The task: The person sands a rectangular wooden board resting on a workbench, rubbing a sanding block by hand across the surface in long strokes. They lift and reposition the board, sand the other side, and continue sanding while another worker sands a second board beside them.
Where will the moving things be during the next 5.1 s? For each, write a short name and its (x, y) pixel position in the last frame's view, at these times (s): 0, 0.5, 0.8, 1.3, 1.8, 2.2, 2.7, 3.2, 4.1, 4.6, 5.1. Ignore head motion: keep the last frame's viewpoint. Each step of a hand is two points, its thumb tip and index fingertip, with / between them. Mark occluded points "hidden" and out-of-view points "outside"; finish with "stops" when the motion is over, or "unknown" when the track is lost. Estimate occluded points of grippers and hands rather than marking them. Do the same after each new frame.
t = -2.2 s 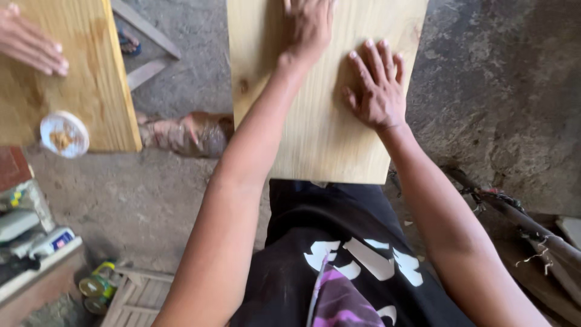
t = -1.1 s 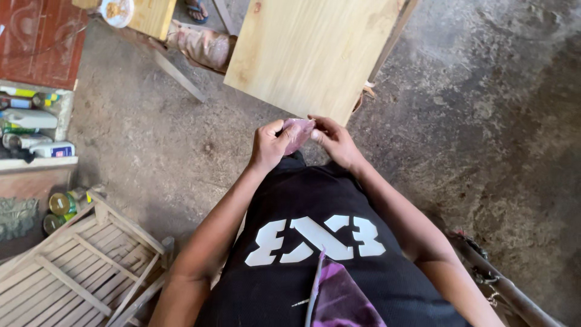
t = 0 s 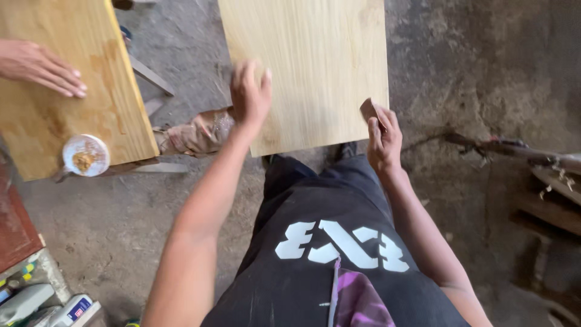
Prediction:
folded reddish-brown sandpaper: (372, 113) (346, 36) (359, 93) (361, 94) (355, 100) (357, 73) (358, 54) (355, 37) hidden hidden hidden
left hand: (272, 75)/(260, 61) (281, 59)/(257, 35) (278, 56)/(255, 30) (275, 57)/(253, 32) (274, 59)/(253, 32) (274, 60)/(253, 34) stops
right hand: (371, 120)/(372, 104) (333, 40)/(337, 24) (348, 96)/(348, 76) (349, 97)/(351, 75) (354, 109)/(345, 84) (353, 78)/(348, 57) (349, 54)/(350, 34) (348, 33)/(346, 14) outside outside outside

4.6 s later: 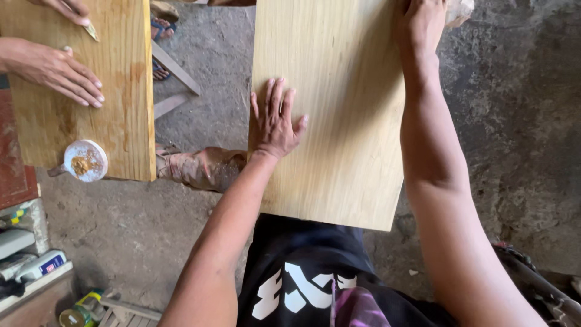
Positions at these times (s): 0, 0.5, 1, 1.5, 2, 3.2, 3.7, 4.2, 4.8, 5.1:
folded reddish-brown sandpaper: hidden hidden (380, 105) (375, 114) (374, 111) hidden hidden (390, 56) (370, 249) (378, 263)
left hand: (304, 117)/(289, 89) (303, 117)/(289, 89) (300, 114)/(286, 86) (298, 114)/(284, 86) (299, 114)/(285, 86) (305, 115)/(292, 87) (306, 116)/(292, 86) (305, 114)/(291, 87) (314, 110)/(300, 79) (304, 166)/(296, 132)
right hand: (401, 5)/(401, 5) (373, 43)/(371, 26) (376, 115)/(377, 93) (365, 123)/(371, 102) (369, 108)/(374, 84) unknown

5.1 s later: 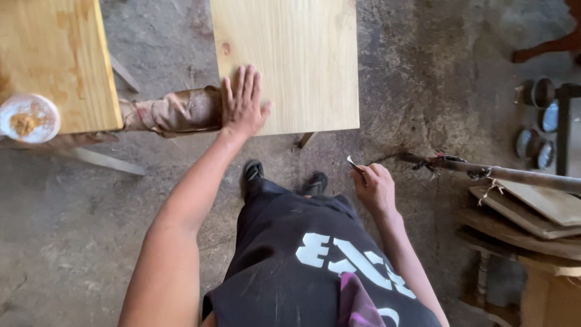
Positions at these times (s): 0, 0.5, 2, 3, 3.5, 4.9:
folded reddish-brown sandpaper: (358, 166) (390, 156) (251, 40) (228, 89) (237, 67) hidden
left hand: (272, 100)/(257, 67) (288, 132)/(267, 116) (270, 53)/(270, 34) (246, 98)/(246, 74) (256, 69)/(253, 48) unknown
right hand: (354, 172)/(357, 168) (388, 161)/(388, 157) (310, 81)/(317, 53) (310, 68)/(315, 40) (309, 72)/(314, 43) (309, 73)/(314, 46)

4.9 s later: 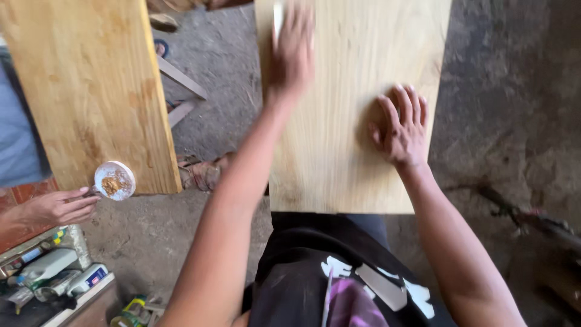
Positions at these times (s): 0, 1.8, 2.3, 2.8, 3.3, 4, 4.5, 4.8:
folded reddish-brown sandpaper: hidden (304, 127) (311, 134) (288, 215) (343, 219) (391, 169) (400, 130) (401, 157)
right hand: (373, 126)/(383, 97) (377, 123)/(386, 94) (380, 118)/(386, 90) (356, 136)/(368, 105) (375, 195)/(376, 177) (389, 180)/(393, 159) (387, 132)/(401, 111) unknown

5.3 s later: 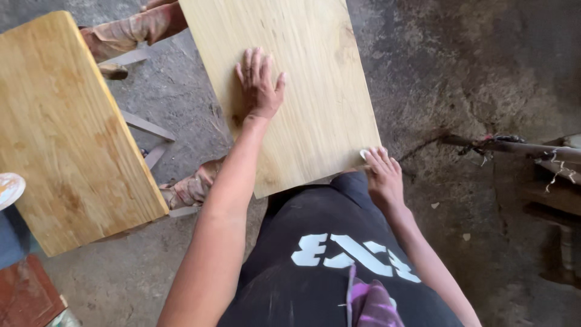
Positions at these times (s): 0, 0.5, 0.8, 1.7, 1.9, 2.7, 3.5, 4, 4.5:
pale rectangular wooden board: (281, 80) (283, 74) (224, 67) (294, 44) (299, 36) (296, 71) (296, 77) stops
folded reddish-brown sandpaper: (370, 156) (382, 140) (326, 141) (384, 127) (417, 109) (399, 145) (385, 168) (389, 149) (457, 137)
left hand: (282, 74)/(263, 52) (242, 108)/(241, 102) (206, 118)/(197, 122) (282, 79)/(267, 71) (273, 100)/(263, 103) (257, 114)/(244, 119) (303, 145)/(287, 120) (323, 148)/(293, 111) (358, 145)/(321, 121)
right hand: (369, 165)/(367, 148) (385, 132)/(373, 124) (336, 144)/(323, 137) (362, 141)/(373, 109) (399, 114)/(403, 93) (419, 126)/(402, 143) (389, 163)/(386, 162) (394, 146)/(389, 144) (465, 125)/(452, 127)

